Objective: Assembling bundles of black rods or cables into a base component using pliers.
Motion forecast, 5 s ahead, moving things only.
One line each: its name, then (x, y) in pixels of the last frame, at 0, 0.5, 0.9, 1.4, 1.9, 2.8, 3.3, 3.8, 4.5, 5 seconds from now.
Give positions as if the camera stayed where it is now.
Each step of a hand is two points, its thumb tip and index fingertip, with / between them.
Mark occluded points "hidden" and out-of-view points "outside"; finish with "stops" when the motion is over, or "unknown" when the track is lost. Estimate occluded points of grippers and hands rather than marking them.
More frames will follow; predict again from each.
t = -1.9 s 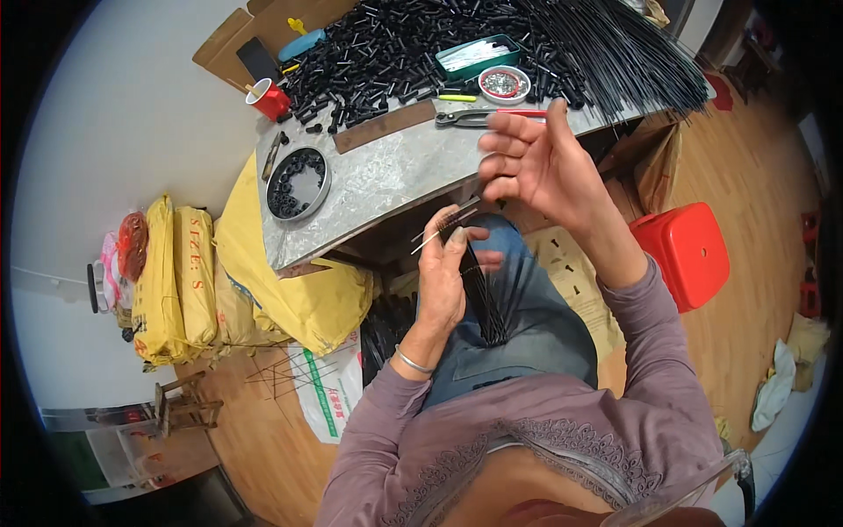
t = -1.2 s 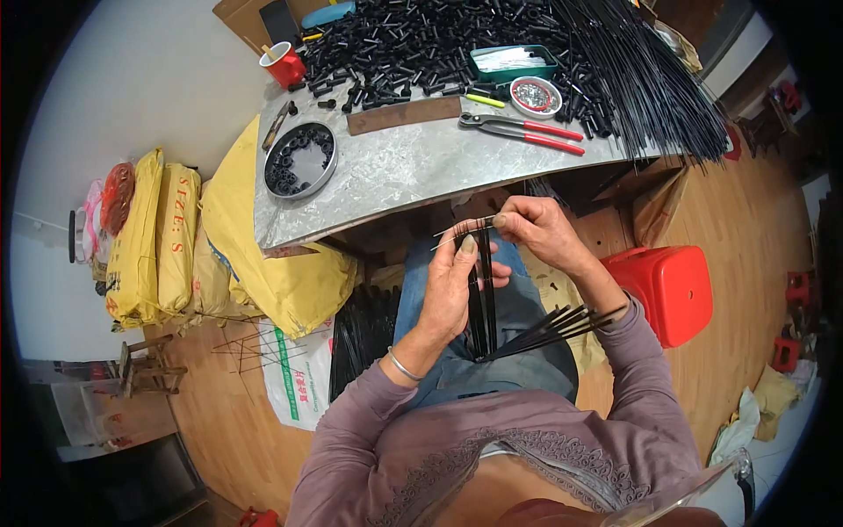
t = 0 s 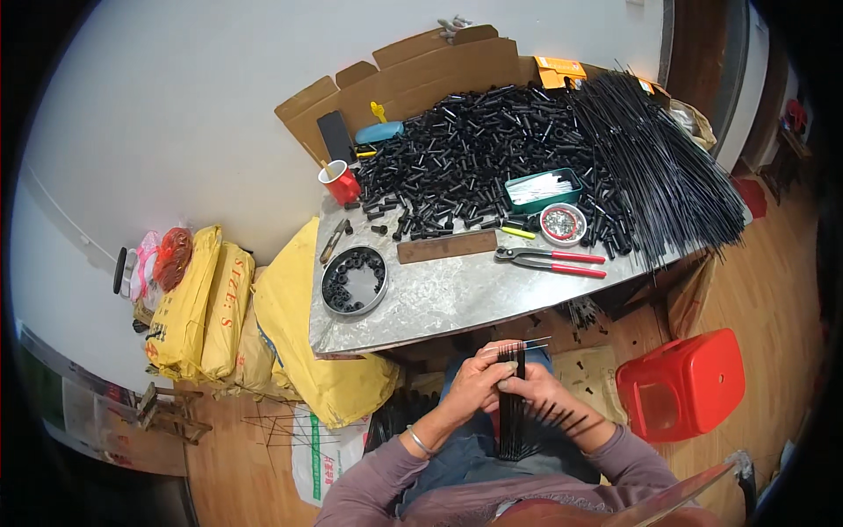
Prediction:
bundle of black umbrella ribs threaded on wire: (511, 411) (520, 390) (526, 390) (530, 387) (518, 392) (509, 406) (503, 408) stops
black plastic tubular runner: hidden hidden hidden (439, 142) (471, 163) (455, 343) (452, 337) (448, 333) stops
left hand: (507, 369)/(515, 351) (514, 152)/(511, 153) (541, 135)/(538, 133) (435, 119)/(450, 138) (485, 172)/(468, 162) (471, 346)/(476, 334) (468, 337)/(474, 328) stops
right hand: (500, 387)/(487, 383) (509, 363)/(497, 364) (514, 364)/(502, 364) (517, 362)/(503, 365) (505, 367)/(492, 370) (501, 372)/(489, 370) (493, 377)/(486, 375) stops

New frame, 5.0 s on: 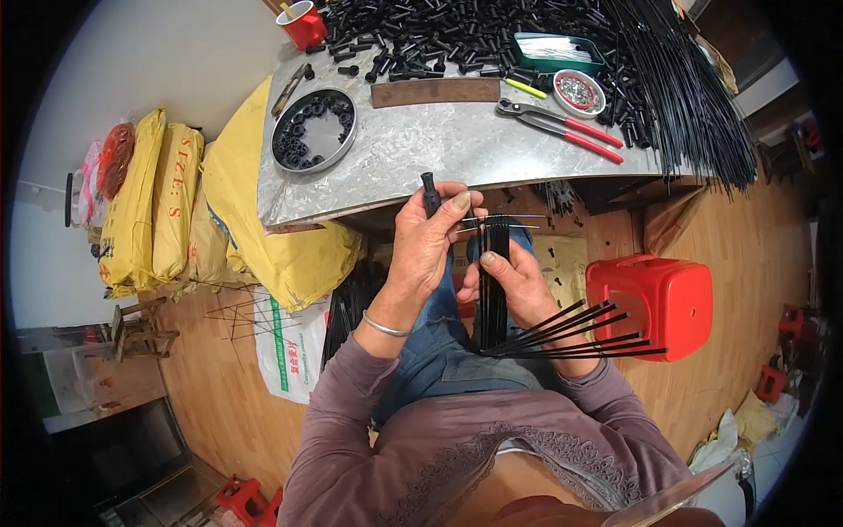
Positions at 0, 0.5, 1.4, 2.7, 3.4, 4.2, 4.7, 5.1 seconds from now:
black plastic tubular runner: (431, 194) (434, 196) (438, 223) (444, 234) (449, 235) (484, 188) stops
left hand: (463, 198)/(462, 187) (469, 201)/(465, 193) (477, 232)/(472, 216) (471, 244)/(471, 222) (479, 233)/(482, 215) (491, 194)/(502, 181) (498, 193)/(506, 176) (493, 192)/(503, 182)
right hand: (486, 252)/(474, 245) (485, 254)/(476, 253) (481, 254)/(472, 246) (476, 262)/(474, 279) (491, 259)/(491, 228) (490, 248)/(489, 240) stops

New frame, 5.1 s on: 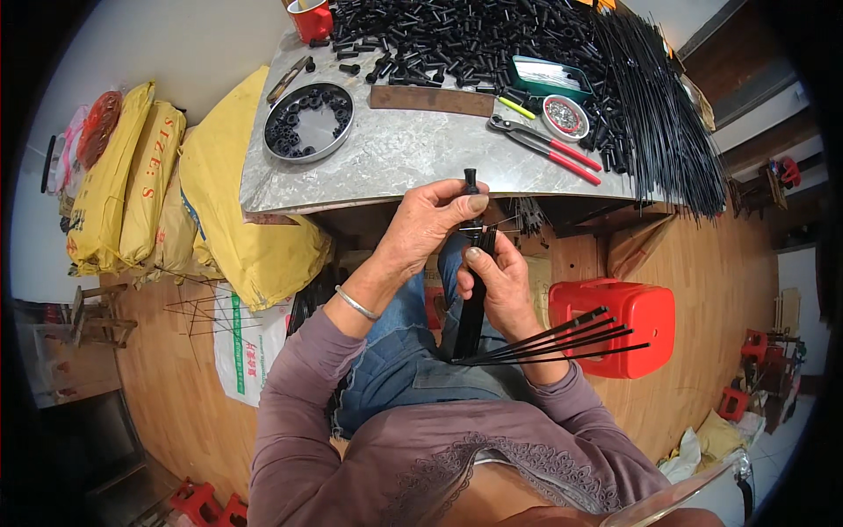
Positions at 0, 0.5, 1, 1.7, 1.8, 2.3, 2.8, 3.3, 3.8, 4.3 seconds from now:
bundle of black umbrella ribs threaded on wire: (473, 307) (470, 306) (473, 303) (480, 308) (480, 307) (476, 286) (449, 288) (454, 290) (458, 289) (461, 291)
black plastic tubular runner: (472, 196) (467, 202) (461, 202) (470, 207) (469, 205) (485, 191) (446, 192) (449, 194) (450, 196) (456, 203)
left hand: (482, 199)/(490, 192) (469, 191)/(483, 198) (473, 241)/(469, 218) (471, 250)/(476, 224) (469, 249)/(475, 222) (482, 256)/(467, 218) (455, 235)/(447, 210) (458, 237)/(450, 215) (463, 234)/(457, 212) (466, 241)/(458, 218)
right hand: (470, 250)/(468, 242) (469, 248)/(463, 241) (466, 251)/(463, 245) (472, 258)/(459, 255) (474, 254)/(459, 242) (471, 239)/(469, 217) (448, 252)/(458, 241) (442, 254)/(450, 263) (449, 255)/(457, 264) (457, 257)/(463, 260)

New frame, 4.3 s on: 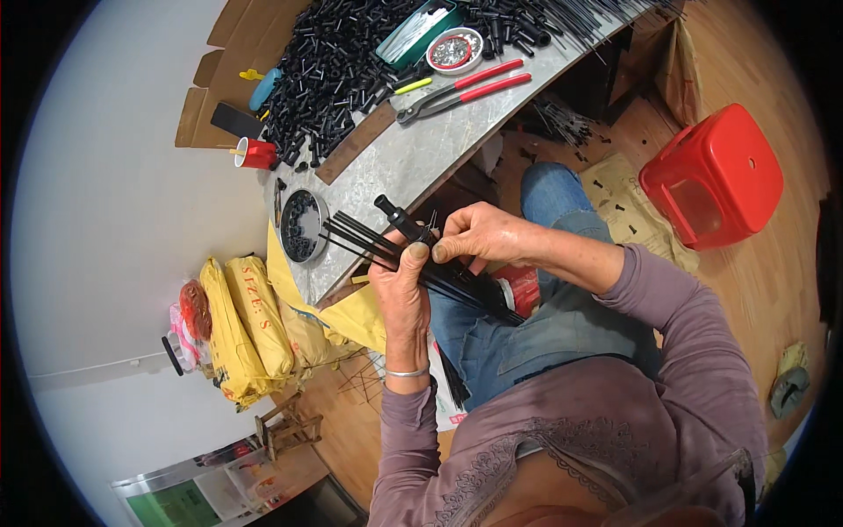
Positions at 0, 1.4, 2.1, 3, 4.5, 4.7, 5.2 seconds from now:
bundle of black umbrella ribs threaded on wire: (457, 281) (456, 279) (457, 276) (438, 289) (436, 297) stops
black plastic tubular runner: (400, 220) (394, 213) (402, 212) (381, 222) (387, 233) (385, 235) (395, 232)
red-handled pliers: (456, 94) (456, 94) (456, 94) (484, 179) (505, 272) (506, 278) (514, 277)
left hand: (421, 245)/(414, 227) (397, 230)/(429, 221) (407, 234)/(430, 223) (389, 242)/(425, 239) (387, 258)/(431, 245) (386, 261)/(431, 246) (391, 261)/(438, 246)
right hand: (430, 259)/(454, 249) (435, 231)/(443, 223) (449, 211)/(456, 217) (496, 196)/(506, 177) (518, 268)/(523, 276) (528, 296)/(529, 303) (542, 313)/(541, 296)

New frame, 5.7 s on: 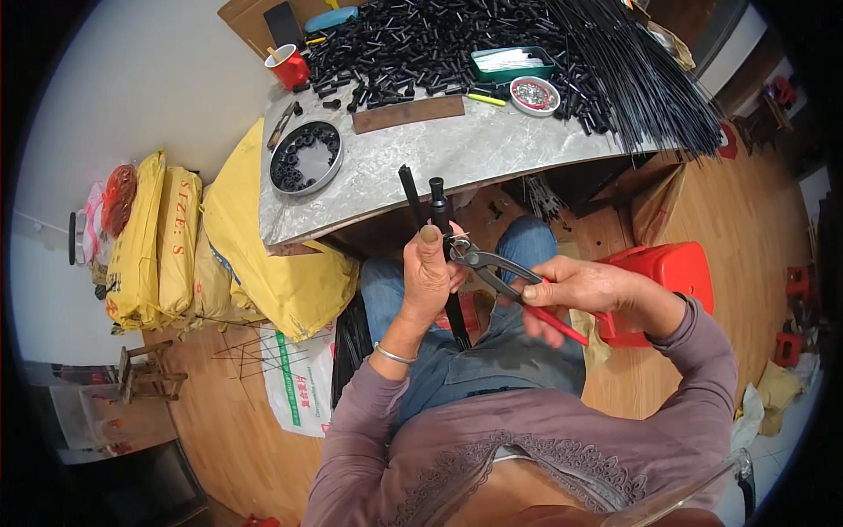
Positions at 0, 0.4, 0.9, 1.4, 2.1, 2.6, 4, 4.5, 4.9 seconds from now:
bundle of black umbrella ribs threaded on wire: (445, 282) (451, 281) (448, 280) (452, 279) (452, 279) (454, 279) (458, 288) stops
black plastic tubular runner: (440, 206) (443, 203) (436, 198) (436, 195) (437, 194) (446, 197) (435, 212) (460, 209) (460, 210)
red-handled pliers: (520, 285) (527, 282) (526, 249) (530, 235) (536, 234) (537, 263) (540, 272) (553, 275) (550, 294)
left hand: (426, 227)/(463, 244) (427, 223)/(464, 242) (425, 217)/(464, 228) (447, 218)/(456, 230) (444, 209)/(456, 239) (449, 214)/(464, 237) (432, 230)/(459, 234) (473, 225)/(474, 235) (449, 228)/(474, 238)
right hand: (521, 290)/(515, 308) (515, 296)/(536, 312) (543, 255)/(540, 234) (555, 247)/(550, 228) (558, 246)/(552, 226) (531, 280)/(538, 266) (555, 303)/(550, 281) (572, 323)/(569, 308) (569, 312)/(567, 321)

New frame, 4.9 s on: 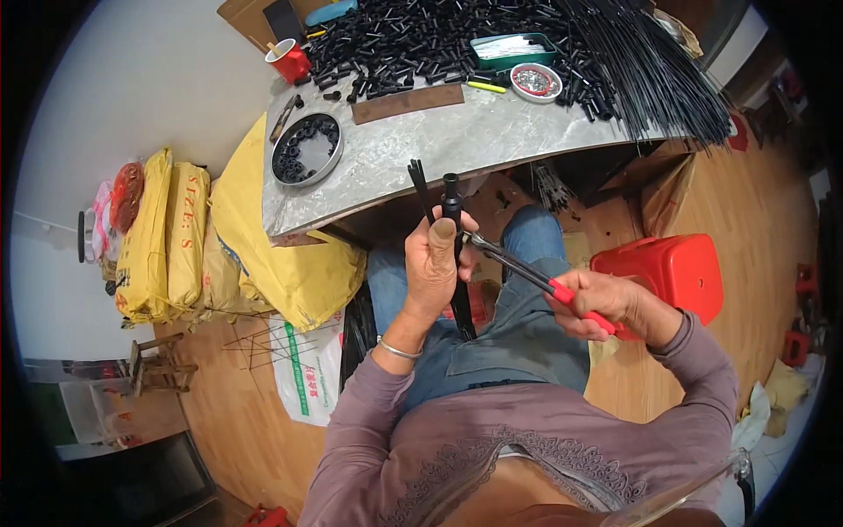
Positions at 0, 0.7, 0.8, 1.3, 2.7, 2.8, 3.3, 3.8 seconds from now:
bundle of black umbrella ribs threaded on wire: (453, 274) (441, 274) (439, 276) (441, 273) (450, 220) (435, 216) (433, 229) (430, 273)
black plastic tubular runner: (452, 200) (434, 196) (431, 198) (434, 203) (453, 159) (436, 156) (429, 169) (403, 198)
red-handled pliers: (544, 285) (526, 278) (525, 260) (524, 279) (557, 81) (542, 67) (578, 86) (471, 188)
left hand: (440, 218)/(468, 228) (432, 215)/(461, 226) (429, 215)/(458, 227) (419, 215)/(466, 233) (445, 175)/(475, 196) (423, 171)/(460, 193) (418, 189)/(456, 203) (400, 212)/(433, 206)
right hand: (566, 303)/(565, 312) (559, 310)/(548, 302) (552, 289)/(538, 261) (534, 299)/(519, 308) (553, 74)/(556, 68) (539, 67)/(541, 59) (559, 62)/(556, 58) (452, 196)/(455, 226)

